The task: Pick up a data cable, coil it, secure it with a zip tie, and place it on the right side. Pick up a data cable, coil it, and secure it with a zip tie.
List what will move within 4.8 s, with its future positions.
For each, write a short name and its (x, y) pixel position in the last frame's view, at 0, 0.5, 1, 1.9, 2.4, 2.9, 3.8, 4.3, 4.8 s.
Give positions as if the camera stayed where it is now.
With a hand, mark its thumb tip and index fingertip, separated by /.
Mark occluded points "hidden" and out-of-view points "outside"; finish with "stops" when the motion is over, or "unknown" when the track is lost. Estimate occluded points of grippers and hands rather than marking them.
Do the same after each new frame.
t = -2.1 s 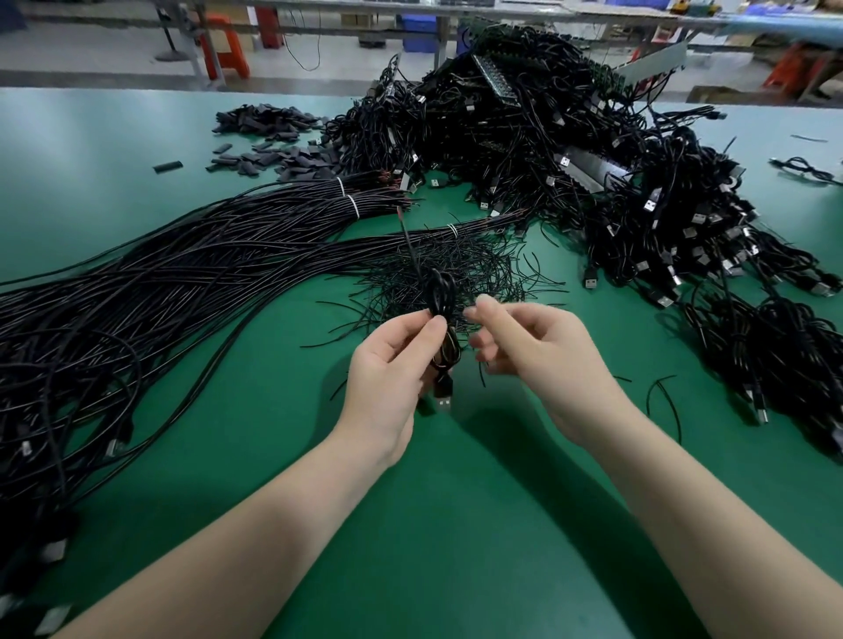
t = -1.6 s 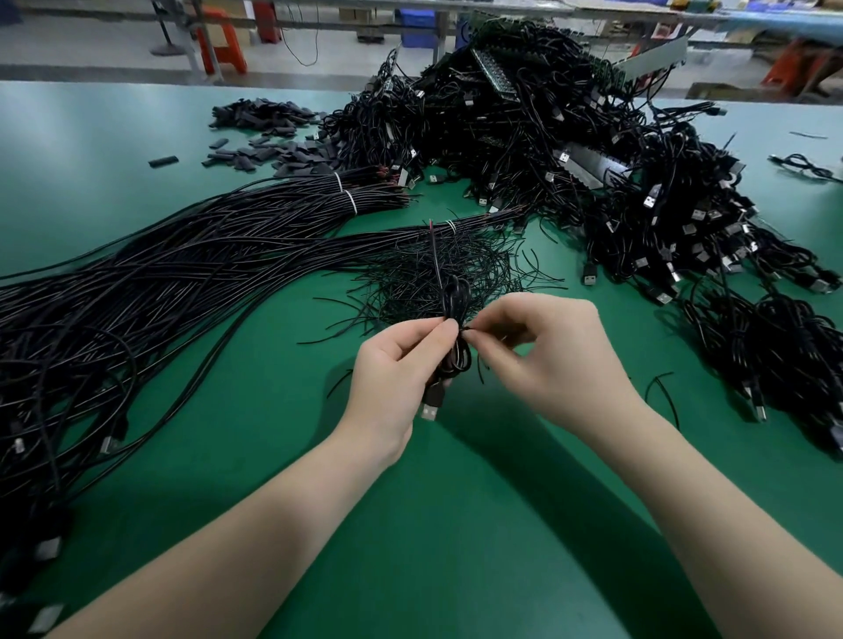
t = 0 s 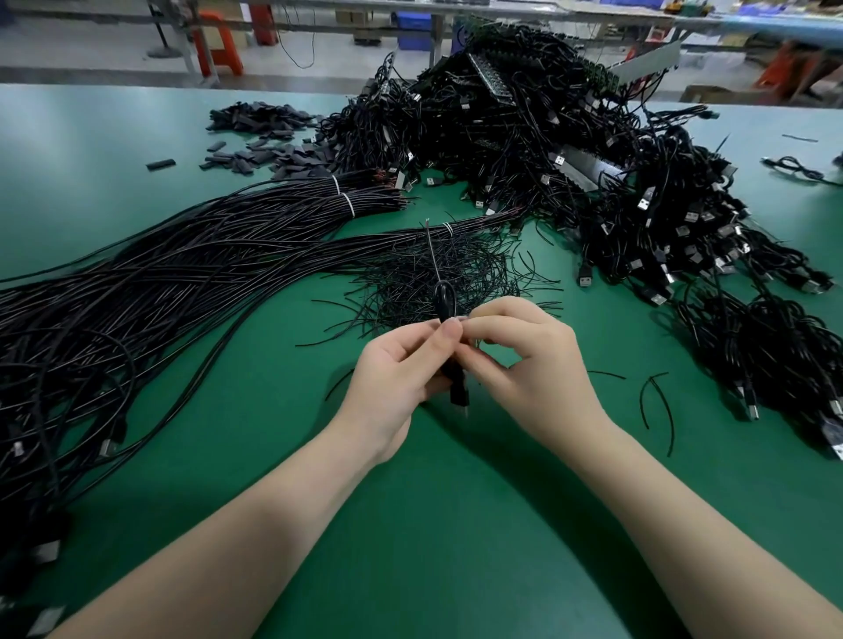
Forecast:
black USB data cable: (450, 335) (456, 337) (455, 335) (776, 217) hidden hidden hidden hidden hidden
black USB data cable: hidden hidden hidden hidden hidden hidden outside outside (567, 344)
left hand: (460, 319)/(481, 333) (458, 319)/(484, 331) (456, 334)/(477, 328) (437, 332)/(456, 312) (291, 250)/(295, 216) (233, 288)/(229, 277) outside (342, 209)/(367, 222) (339, 86)/(329, 133)
right hand: (456, 339)/(450, 332) (459, 343)/(464, 333) (460, 354)/(466, 337) (794, 198)/(753, 216) (695, 293)/(734, 256) (648, 335)/(648, 310) (608, 294)/(633, 244) outside (613, 443)/(634, 474)

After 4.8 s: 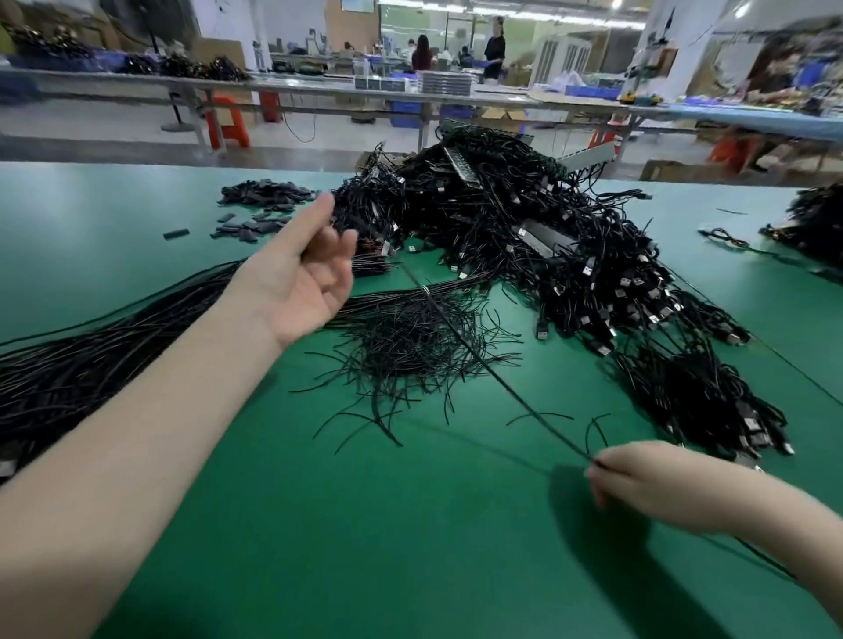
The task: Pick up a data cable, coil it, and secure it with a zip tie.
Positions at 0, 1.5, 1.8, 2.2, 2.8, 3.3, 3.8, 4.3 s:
black USB data cable: (507, 386) (466, 287) (403, 306) (417, 284) (419, 281) (430, 297) (431, 305) (453, 363)
left hand: (332, 200)/(323, 231) (448, 287)/(479, 324) (406, 219)/(454, 239) (413, 228)/(468, 249) (417, 228)/(464, 251) (447, 247)/(460, 272) (442, 266)/(440, 306) (468, 377)/(458, 354)
right hand: (557, 473)/(577, 502) (460, 272)/(441, 304) (412, 354)/(421, 400) (451, 296)/(430, 320) (446, 289)/(435, 319) (414, 318)/(422, 327) (421, 310)/(420, 320) (450, 364)/(462, 392)

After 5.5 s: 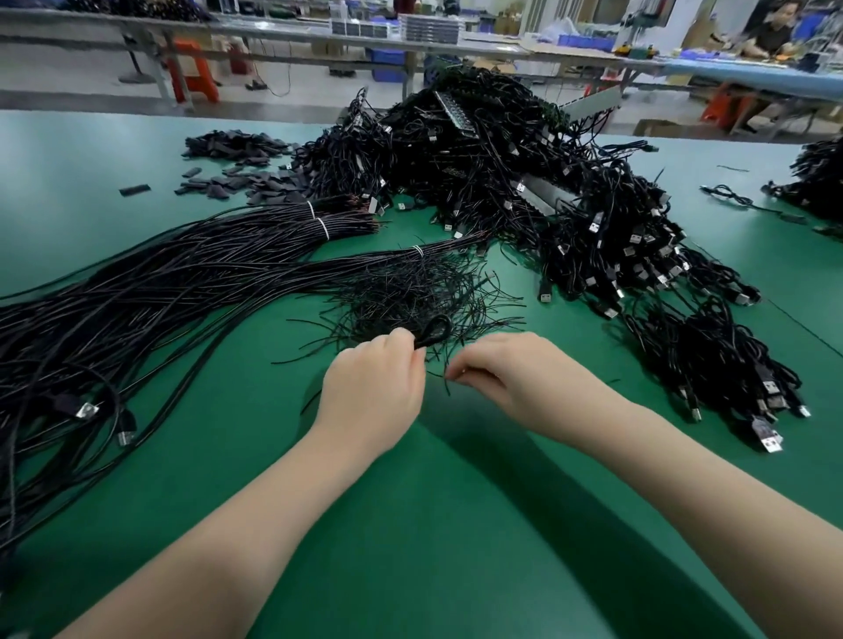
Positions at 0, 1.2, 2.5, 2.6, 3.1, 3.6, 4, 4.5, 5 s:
black USB data cable: (421, 340) (446, 370) (413, 333) (404, 323) (400, 304) (403, 304) (403, 310) (413, 319) (418, 328)
thin black twist tie: (447, 375) (444, 362) (433, 333) (419, 335) (407, 311) (414, 309) (419, 311) (427, 315) (425, 324)
left hand: (414, 346)/(398, 365) (438, 369)/(411, 385) (421, 333)/(421, 312) (411, 326)/(410, 304) (402, 306)/(420, 308) (406, 311)/(421, 323) (408, 315)/(423, 316) (420, 318)/(438, 314) (427, 318)/(443, 323)
right hand: (456, 371)/(445, 372) (438, 344)/(438, 347) (434, 322)/(442, 356) (416, 336)/(415, 349) (413, 314)/(407, 311) (419, 306)/(416, 309) (417, 316)/(418, 316) (423, 324)/(425, 319) (456, 305)/(434, 320)

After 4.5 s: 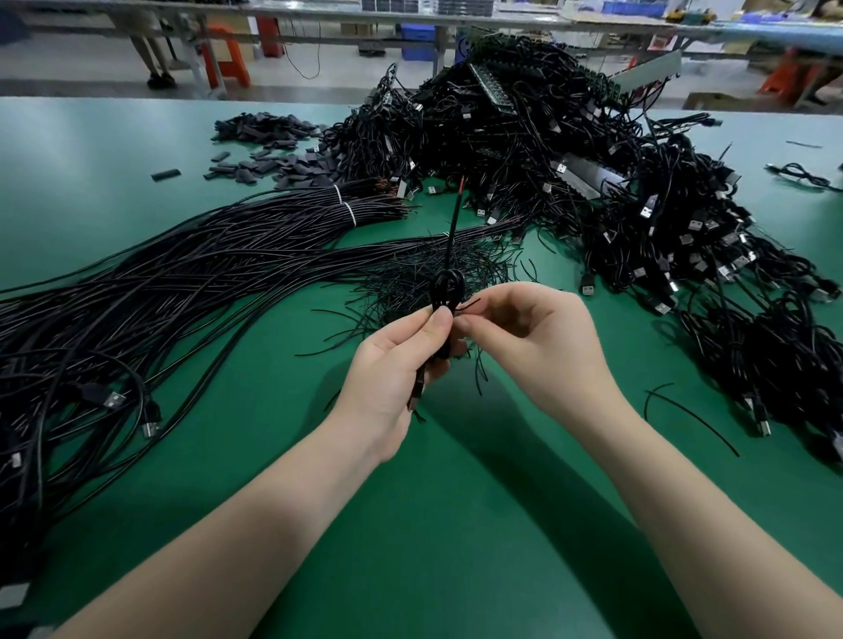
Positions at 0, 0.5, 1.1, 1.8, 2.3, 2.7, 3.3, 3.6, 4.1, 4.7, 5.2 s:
black USB data cable: (445, 314) (451, 324) (441, 315) (438, 338) (446, 323) (442, 333) (449, 319) (438, 330) (450, 318) (448, 331) (455, 332)
thin black twist tie: (461, 310) (459, 320) (456, 308) (452, 323) (457, 315) (456, 315) (463, 314) (449, 311) (456, 313) (441, 302) (456, 319)
left hand: (453, 313)/(473, 309) (462, 313)/(479, 320) (452, 308)/(472, 297) (450, 318)/(461, 333) (453, 324)/(460, 309) (457, 308)/(458, 330) (456, 316)/(469, 302) (448, 304)/(459, 318) (447, 311)/(455, 298) (441, 293)/(460, 311) (450, 314)/(464, 304)
right hand: (456, 320)/(459, 314) (494, 299)/(468, 315) (453, 317)/(455, 311) (490, 313)/(466, 319) (460, 319)/(451, 326) (482, 311)/(470, 309) (455, 320)/(460, 319) (472, 314)/(461, 313) (452, 318)/(455, 323) (444, 320)/(447, 327) (449, 329)/(457, 296)

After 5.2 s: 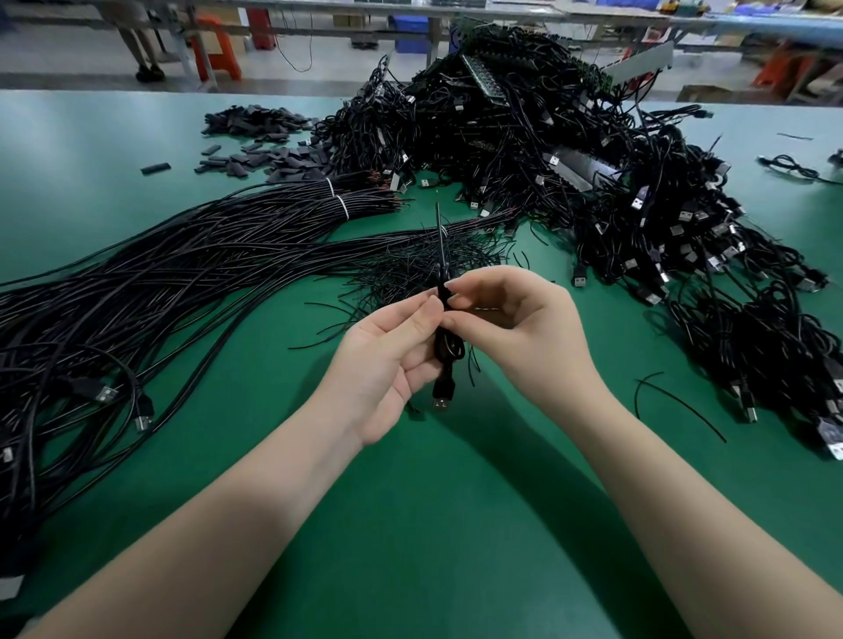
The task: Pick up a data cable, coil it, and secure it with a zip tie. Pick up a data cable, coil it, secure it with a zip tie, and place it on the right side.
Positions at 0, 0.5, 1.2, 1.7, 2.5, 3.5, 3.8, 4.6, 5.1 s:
black USB data cable: hidden hidden hidden hidden outside (470, 271) (555, 350) (471, 320) (443, 335)
left hand: (441, 305)/(455, 294) (444, 318)/(460, 319) (453, 358)/(487, 332) (231, 273)/(228, 252) outside (363, 225)/(360, 226) (467, 220)/(499, 211) (410, 114)/(482, 168) (419, 132)/(472, 214)
right hand: (441, 319)/(448, 286) (446, 327)/(462, 286) (780, 326)/(810, 293) (489, 359)/(499, 317) (521, 353)/(517, 323) (746, 408)/(786, 445) (484, 288)/(471, 285) (437, 237)/(437, 279) (419, 256)/(415, 289)

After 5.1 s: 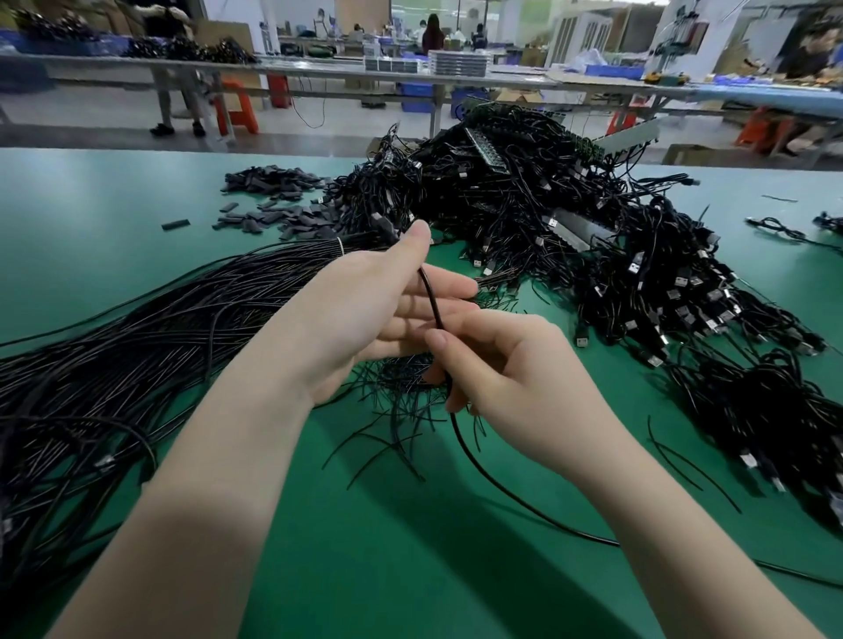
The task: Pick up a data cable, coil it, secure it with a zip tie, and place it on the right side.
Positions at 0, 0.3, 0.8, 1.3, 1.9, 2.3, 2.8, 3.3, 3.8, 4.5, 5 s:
black USB data cable: (452, 411) (418, 378) (509, 321) (410, 328) (379, 286) (428, 277) (456, 307) (468, 318) (487, 384) (466, 404) (408, 362)
left hand: (431, 222)/(479, 294) (439, 219)/(505, 267) (508, 308)/(532, 382) (467, 230)/(493, 335) (424, 194)/(421, 276) (418, 212)/(483, 243) (478, 227)/(492, 273) (474, 252)/(499, 312) (491, 392)/(510, 340) (465, 410)/(443, 422) (413, 366)/(420, 391)
right hand: (429, 334)/(425, 365) (407, 390)/(405, 433) (526, 300)/(503, 349) (459, 362)/(481, 409) (453, 364)/(501, 400) (464, 324)/(450, 363) (451, 341)/(439, 342) (445, 321)/(441, 313) (473, 393)/(487, 420) (473, 384)/(479, 408) (520, 367)/(517, 366)

